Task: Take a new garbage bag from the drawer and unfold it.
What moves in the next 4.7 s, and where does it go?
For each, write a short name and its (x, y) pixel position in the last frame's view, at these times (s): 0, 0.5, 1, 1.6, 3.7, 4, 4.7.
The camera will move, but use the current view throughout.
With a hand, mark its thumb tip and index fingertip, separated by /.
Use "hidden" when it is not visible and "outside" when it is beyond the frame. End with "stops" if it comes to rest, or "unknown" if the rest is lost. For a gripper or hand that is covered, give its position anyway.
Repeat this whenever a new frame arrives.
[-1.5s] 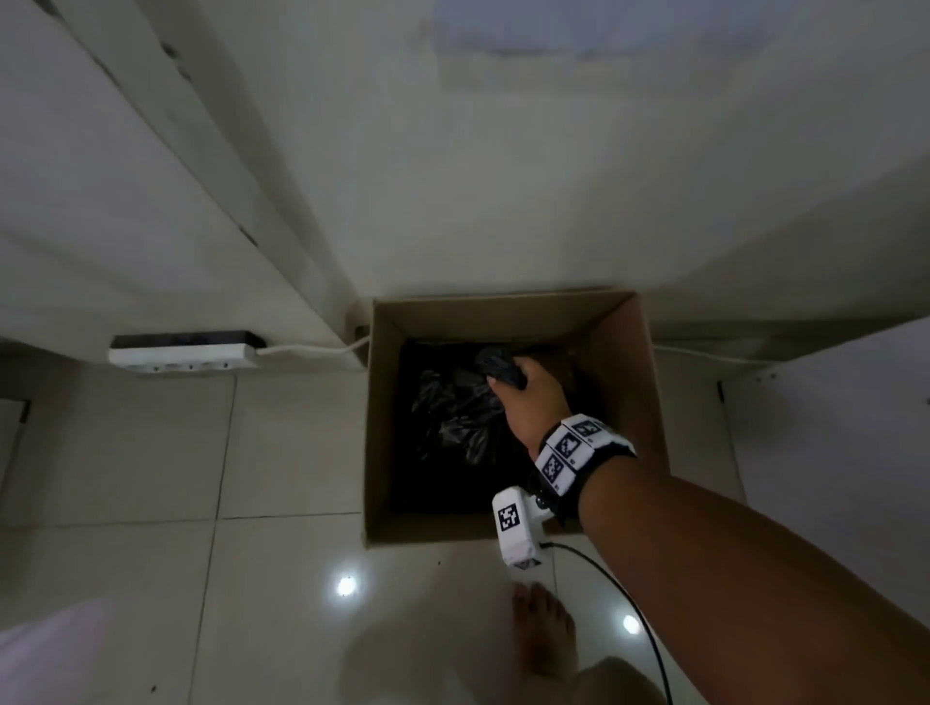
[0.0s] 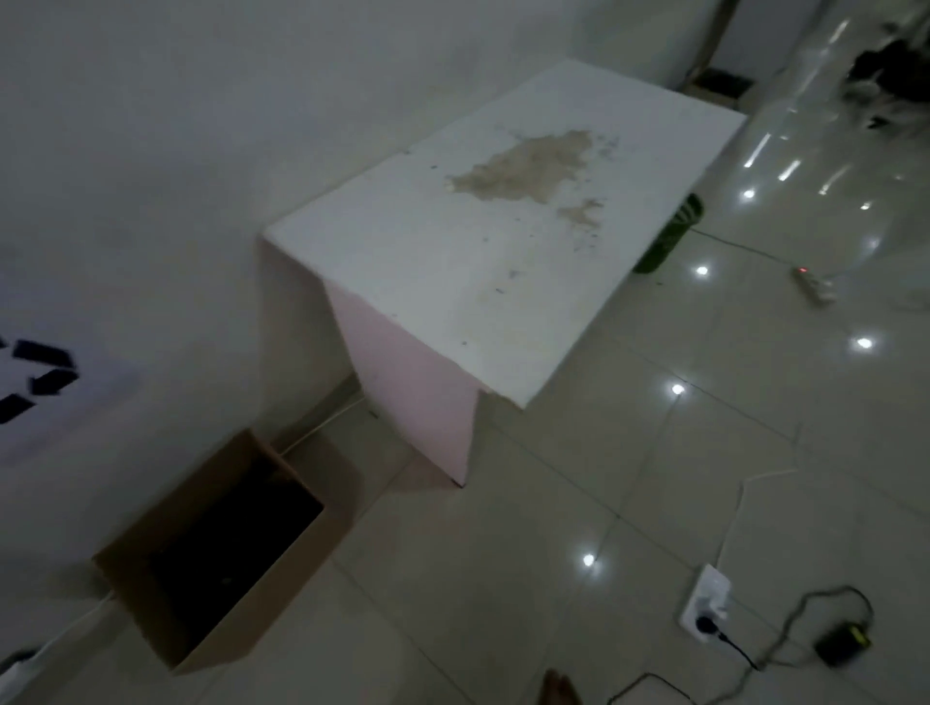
white desk drawer: hidden (660, 202) (660, 202) (660, 202) hidden hidden (715, 203)

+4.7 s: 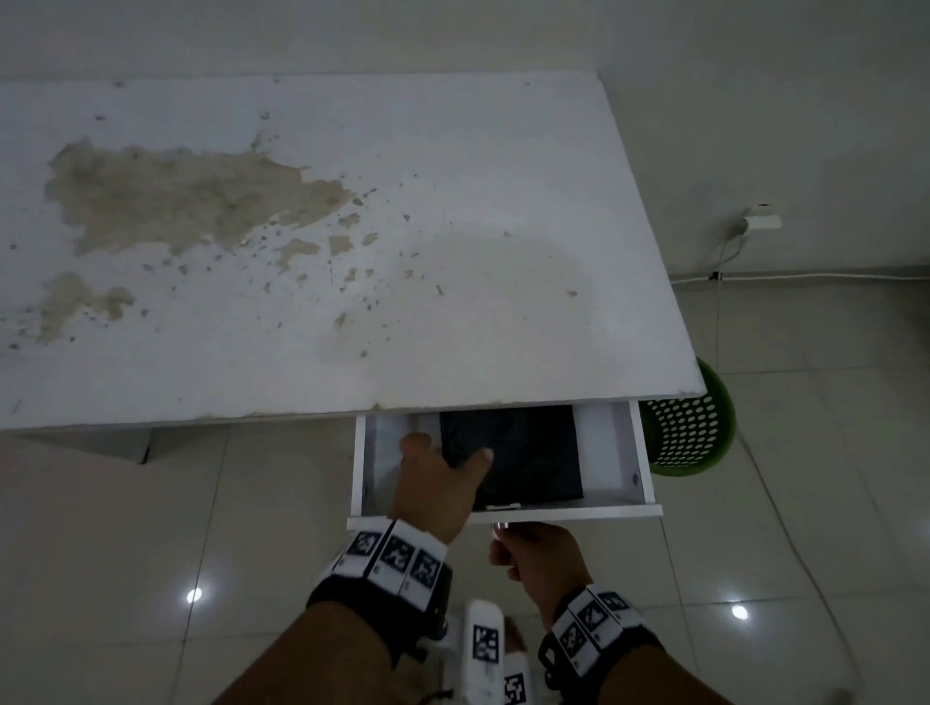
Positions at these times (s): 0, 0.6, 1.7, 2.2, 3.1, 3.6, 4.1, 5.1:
white desk drawer: (503, 487) (560, 470) hidden hidden hidden (459, 405) stops
new black garbage bag: (514, 454) (497, 484) (358, 385) (556, 362) (712, 415) outside outside outside
left hand: (489, 447)/(430, 433) (496, 484)/(491, 454) (303, 416)/(312, 375) (433, 406)/(376, 358) (588, 419)/(518, 345) outside outside outside
right hand: (500, 527)/(493, 549) (503, 539)/(497, 536) (490, 427)/(472, 444) (619, 375)/(607, 360) (863, 488)/(845, 444) outside outside outside

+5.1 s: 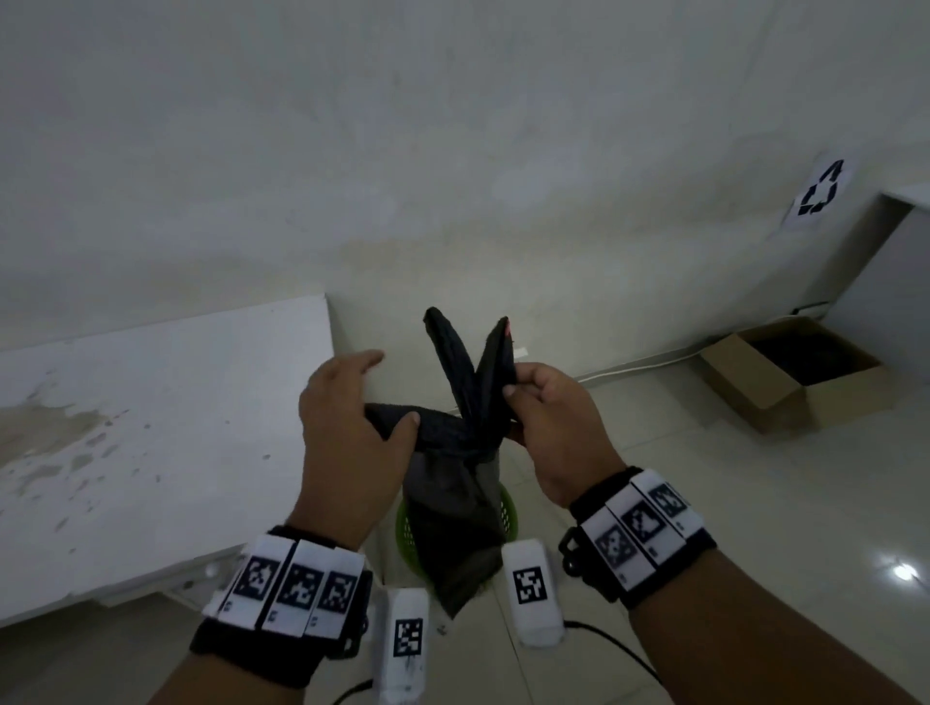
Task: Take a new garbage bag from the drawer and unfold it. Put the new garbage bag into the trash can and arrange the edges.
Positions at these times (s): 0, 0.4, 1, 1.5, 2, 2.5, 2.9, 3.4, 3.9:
new black garbage bag: (459, 458) (457, 391) (482, 406) (506, 456) (493, 476) (466, 525) (469, 536) (460, 515) (466, 532)
left hand: (415, 411)/(386, 362) (464, 383)/(425, 330) (444, 361)/(450, 373) (474, 400)/(479, 410) (420, 473)/(423, 457) (409, 516)/(416, 506) (413, 514)/(415, 525) (417, 482)/(398, 486) (409, 505)/(405, 526)
right hand: (509, 393)/(491, 382) (489, 357)/(470, 351) (528, 397)/(519, 398) (504, 422)/(499, 429) (539, 416)/(525, 417) (515, 484)/(495, 481) (515, 491)/(506, 496) (465, 466)/(479, 455) (477, 482)/(496, 494)

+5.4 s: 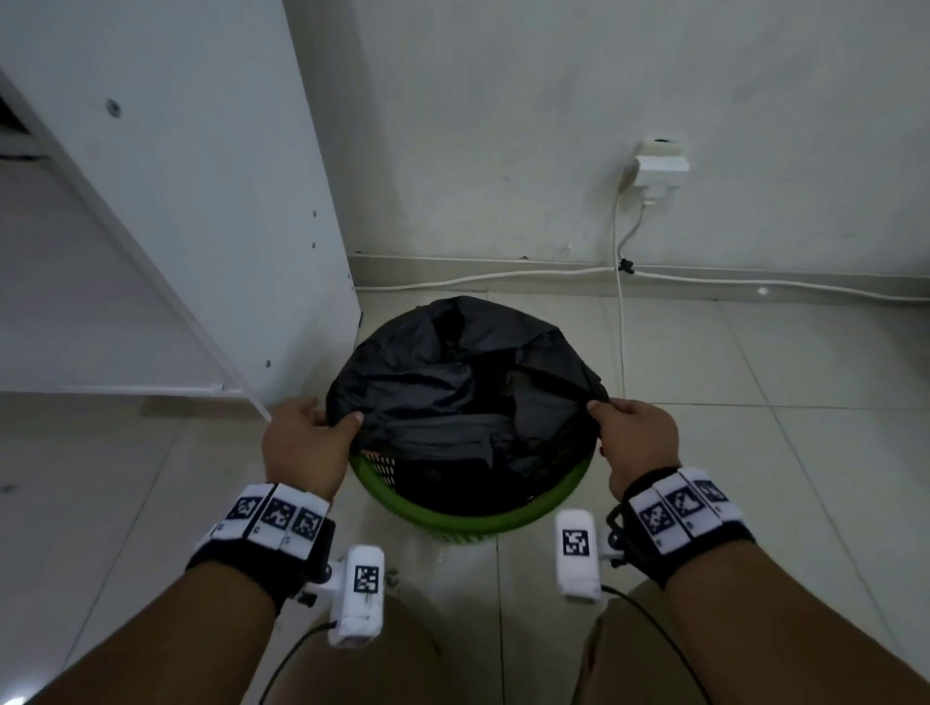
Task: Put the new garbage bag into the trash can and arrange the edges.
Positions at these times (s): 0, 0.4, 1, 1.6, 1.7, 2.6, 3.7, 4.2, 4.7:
new black garbage bag: (468, 395) (473, 402) (472, 413) (466, 415) (465, 415) (475, 423) (470, 409) (466, 408) (463, 406)
left hand: (360, 412)/(318, 399) (349, 424)/(347, 447) (304, 461)/(328, 451) (339, 397)/(356, 404) (356, 375)/(369, 380) (403, 453)/(383, 431) (379, 460)/(382, 472) (383, 472)/(371, 469) (373, 468)/(387, 452)
right hand: (591, 404)/(586, 408) (600, 418)/(596, 424) (617, 434)/(607, 413) (603, 434)/(589, 417) (595, 398)/(584, 398) (595, 435)/(590, 441) (528, 465)/(528, 460) (534, 453)/(542, 459) (536, 453)/(534, 457)

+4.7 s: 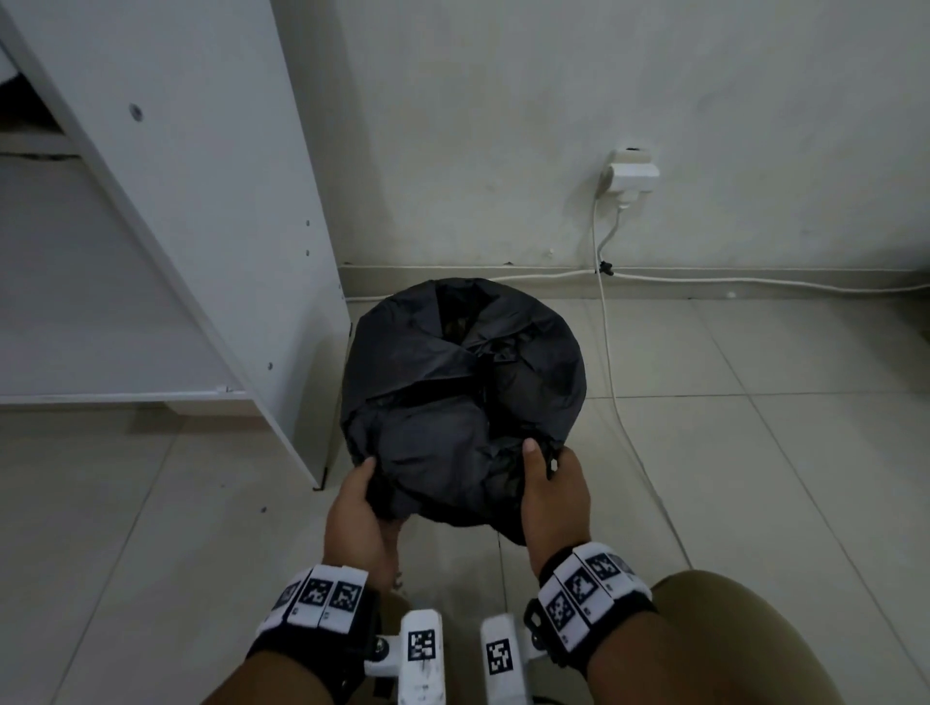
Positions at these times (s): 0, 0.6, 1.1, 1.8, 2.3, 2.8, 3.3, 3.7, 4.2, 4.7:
new black garbage bag: (464, 398) (463, 398) (460, 388) (457, 385) (455, 382) (456, 383) (455, 377) (455, 376) (452, 361) (446, 353)
left hand: (379, 463)/(391, 447) (419, 468)/(410, 474) (452, 476)/(436, 445) (438, 492)/(452, 476) (446, 481)/(457, 475) (440, 472)/(432, 472) (427, 472)/(430, 465) (432, 478)/(436, 472) (455, 474)/(476, 466) (454, 464)/(441, 463)
right hand: (537, 439)/(534, 445) (526, 441)/(533, 475) (478, 471)/(492, 487) (452, 481)/(462, 474) (468, 485)/(468, 503) (499, 471)/(497, 495) (497, 468)/(497, 471) (477, 475)/(475, 495) (449, 451)/(447, 475) (453, 443)/(449, 459)

